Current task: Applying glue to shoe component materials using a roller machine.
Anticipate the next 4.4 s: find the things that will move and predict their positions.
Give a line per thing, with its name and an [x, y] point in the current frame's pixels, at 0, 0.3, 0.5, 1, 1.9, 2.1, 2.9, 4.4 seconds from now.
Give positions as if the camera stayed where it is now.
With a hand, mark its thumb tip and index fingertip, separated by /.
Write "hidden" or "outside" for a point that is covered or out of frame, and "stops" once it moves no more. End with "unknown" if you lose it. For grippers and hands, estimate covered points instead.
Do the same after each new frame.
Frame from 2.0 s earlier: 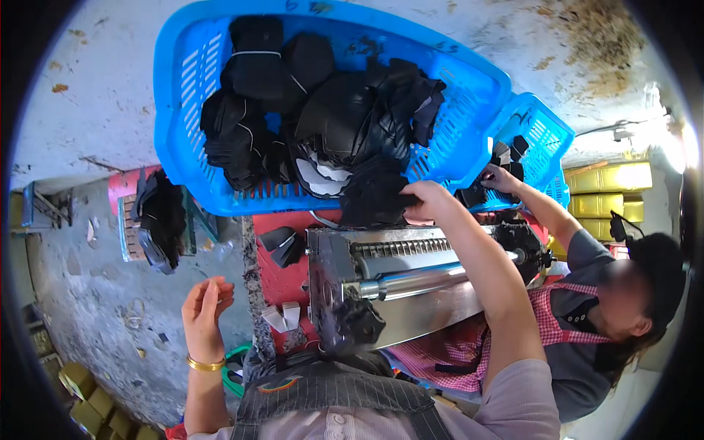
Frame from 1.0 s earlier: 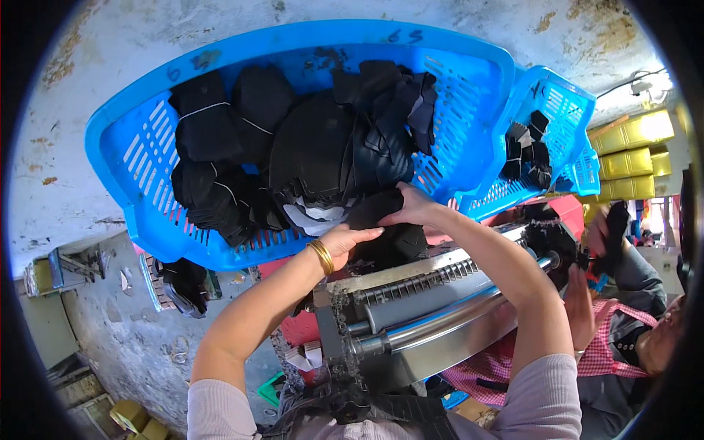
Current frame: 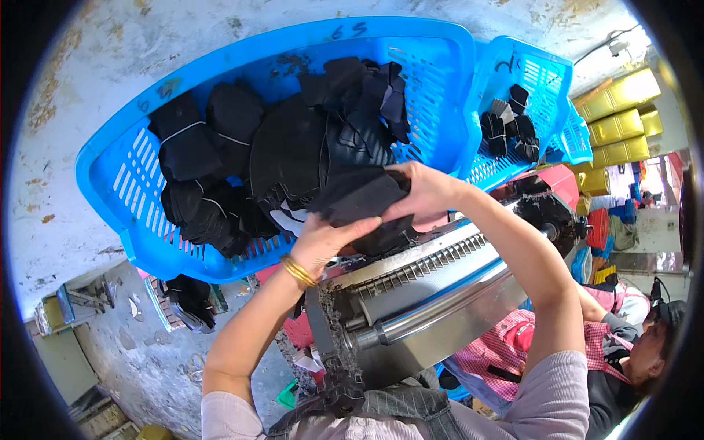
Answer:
stack of large black fabric pieces: [361, 200] [305, 164] [276, 183] [243, 238] [296, 164] [276, 143] [270, 150] [344, 382]
left hand: [377, 225]/[371, 197] [336, 197]/[323, 167] [287, 195]/[284, 180] [229, 238]/[235, 221] [291, 188]/[291, 160] [259, 165]/[266, 145] [254, 166]/[258, 147] [288, 431]/[311, 386]
right hand: [387, 221]/[369, 188] [339, 198]/[323, 157] [313, 192]/[322, 170] [381, 234]/[382, 198] [340, 164]/[328, 141] [313, 134]/[302, 110] [311, 106]/[307, 106] [526, 366]/[505, 352]

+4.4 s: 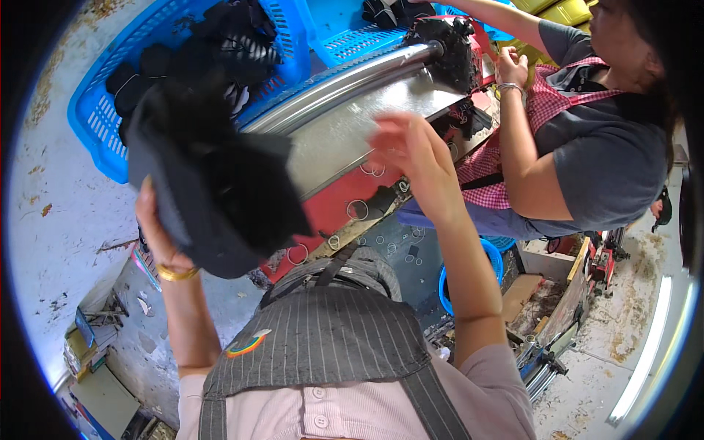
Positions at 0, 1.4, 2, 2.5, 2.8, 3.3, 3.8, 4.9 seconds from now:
stack of large black fabric pieces: [215, 181] [199, 242] [136, 191] [108, 123] [184, 54] [190, 43] [175, 46] [175, 46]
stack of small dark grey shoe pieces: [211, 170] [211, 170] [211, 170] [211, 170] [211, 170] [211, 170] [211, 170] [265, 260]
white rubber band: hidden hidden [96, 227] [106, 102] [185, 32] [193, 28] hidden [180, 36]
white rubber band: hidden hidden hidden hidden hidden hidden [209, 169] [280, 256]
left hand: [139, 188]/[168, 157] [179, 263]/[192, 221] [130, 195]/[144, 165] [96, 124]/[114, 107] [171, 50]/[186, 42] [190, 31]/[198, 33] [202, 199]/[195, 193] [259, 285]/[245, 226]
right hand: [408, 120]/[379, 118] [244, 222]/[216, 198] [128, 234]/[84, 205] [221, 5]/outside [360, 84]/[354, 75] [395, 126]/[392, 116] [367, 242]/[373, 244] [270, 287]/[265, 232]

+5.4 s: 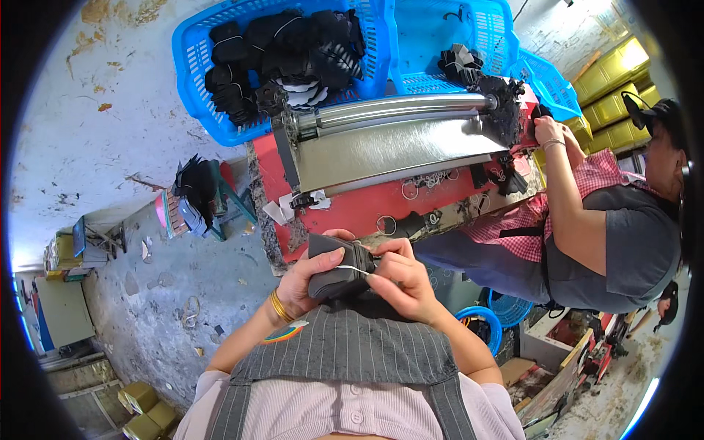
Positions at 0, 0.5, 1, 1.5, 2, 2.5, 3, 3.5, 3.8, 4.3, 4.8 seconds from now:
stack of small dark grey shoe pieces: [339, 267] [319, 262] [323, 244] [313, 244] [322, 248] [325, 247] [348, 224] [345, 176] [332, 184] [343, 180] [339, 183]
white rubber band: [352, 268] [311, 277] [383, 224] stops
single grey shoe piece: hidden hidden hidden hidden hidden hidden hidden hidden [363, 141] [335, 97] hidden
left hand: [336, 246]/[351, 237] [305, 240]/[313, 243] [326, 229]/[318, 229] [304, 227]/[298, 223] [324, 206]/[323, 204] [317, 211]/[314, 208] [330, 232]/[331, 214] [346, 155]/[345, 141] [334, 158]/[334, 149] [343, 153]/[344, 146] [337, 158]/[336, 151]
right hand: [371, 282]/[383, 285] [324, 298]/[323, 294] [382, 227]/[389, 227] [328, 250]/[335, 237] [332, 251]/[340, 235] [330, 251]/[337, 236] [362, 215]/[366, 194] [367, 166]/[371, 152] [382, 160]/[383, 160] [366, 167]/[368, 164] [377, 138]/[379, 144]

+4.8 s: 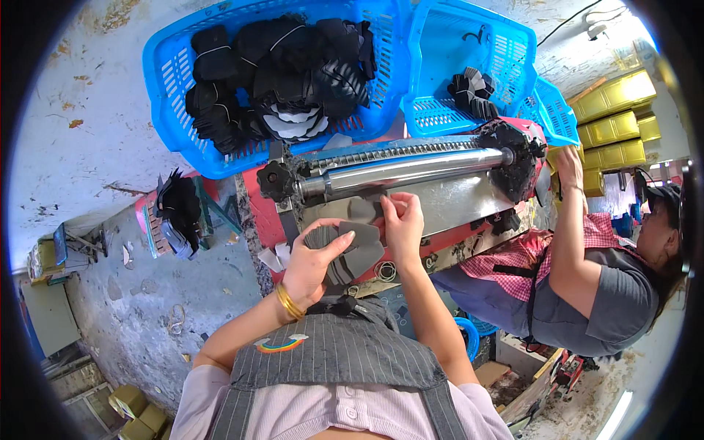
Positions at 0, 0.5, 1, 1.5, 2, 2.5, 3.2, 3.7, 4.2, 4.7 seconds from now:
single grey shoe piece: [367, 207] [349, 149] hidden hidden hidden hidden hidden hidden hidden hidden
single grey shoe piece: hidden hidden hidden hidden [368, 213] [348, 154] hidden hidden hidden hidden
right hand: [387, 197]/[388, 201] [384, 202]/[385, 203] [386, 208]/[386, 213] [381, 205]/[379, 207] [384, 213]/[386, 213] [383, 201]/[383, 206] [372, 232]/[374, 228] [377, 222]/[377, 222] [388, 206]/[386, 209] [368, 235]/[370, 234]

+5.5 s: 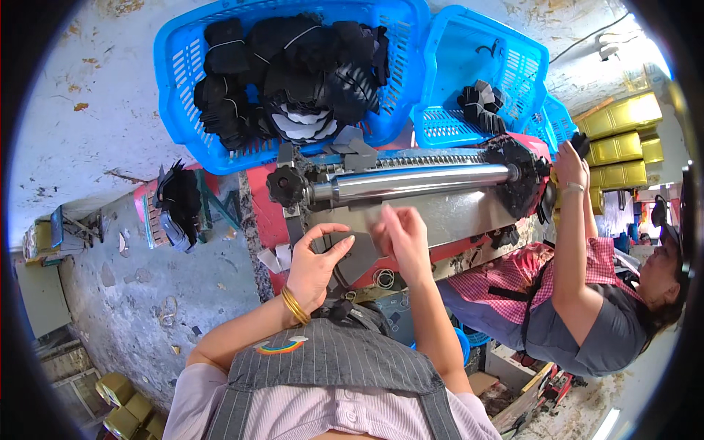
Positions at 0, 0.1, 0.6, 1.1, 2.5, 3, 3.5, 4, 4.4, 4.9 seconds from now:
stack of small dark grey shoe pieces: hidden hidden hidden hidden hidden hidden [326, 284] [323, 288] [353, 304] [358, 274]
left hand: [350, 239]/[349, 230] [354, 241]/[354, 230] [353, 244]/[350, 230] [353, 247]/[356, 232] [346, 239]/[351, 225] [345, 240]/[345, 226] [249, 307]/[245, 296] [237, 317]/[231, 312] [331, 319]/[336, 288] [355, 260]/[368, 235]
right hand: [383, 219]/[382, 221] [378, 240]/[379, 238] [382, 227]/[382, 233] [377, 246]/[380, 243] [378, 245]/[379, 240] [390, 236]/[384, 243] [346, 286]/[356, 284] [331, 295]/[339, 281] [365, 305]/[370, 290] [382, 261]/[386, 248]

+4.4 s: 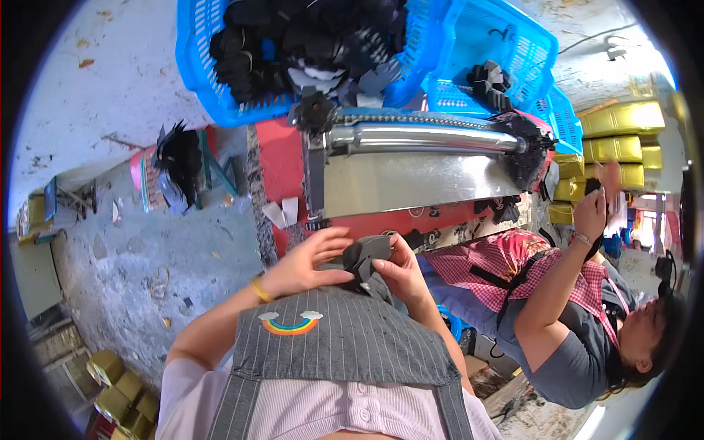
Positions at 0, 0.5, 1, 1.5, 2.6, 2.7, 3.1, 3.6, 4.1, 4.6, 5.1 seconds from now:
stack of small dark grey shoe pieces: [366, 256] [378, 219] [369, 221] [364, 211] [371, 204] [367, 202] [359, 207] [367, 212] stops
left hand: [343, 272]/[348, 240] [373, 205]/[387, 183] [366, 209]/[369, 193] [365, 200]/[366, 181] [364, 196]/[364, 180] [362, 196]/[361, 183] [363, 202]/[362, 183] [366, 201]/[370, 186] [362, 200]/[354, 193] stops
right hand: [376, 261]/[382, 245] [397, 212]/[403, 197] [403, 170]/[405, 172] [403, 182]/[405, 181] [406, 162]/[407, 164] [399, 173]/[398, 176] [392, 182]/[395, 176] [386, 204]/[391, 190] [404, 162]/[399, 173] [401, 173]/[399, 177] [402, 167]/[399, 173]

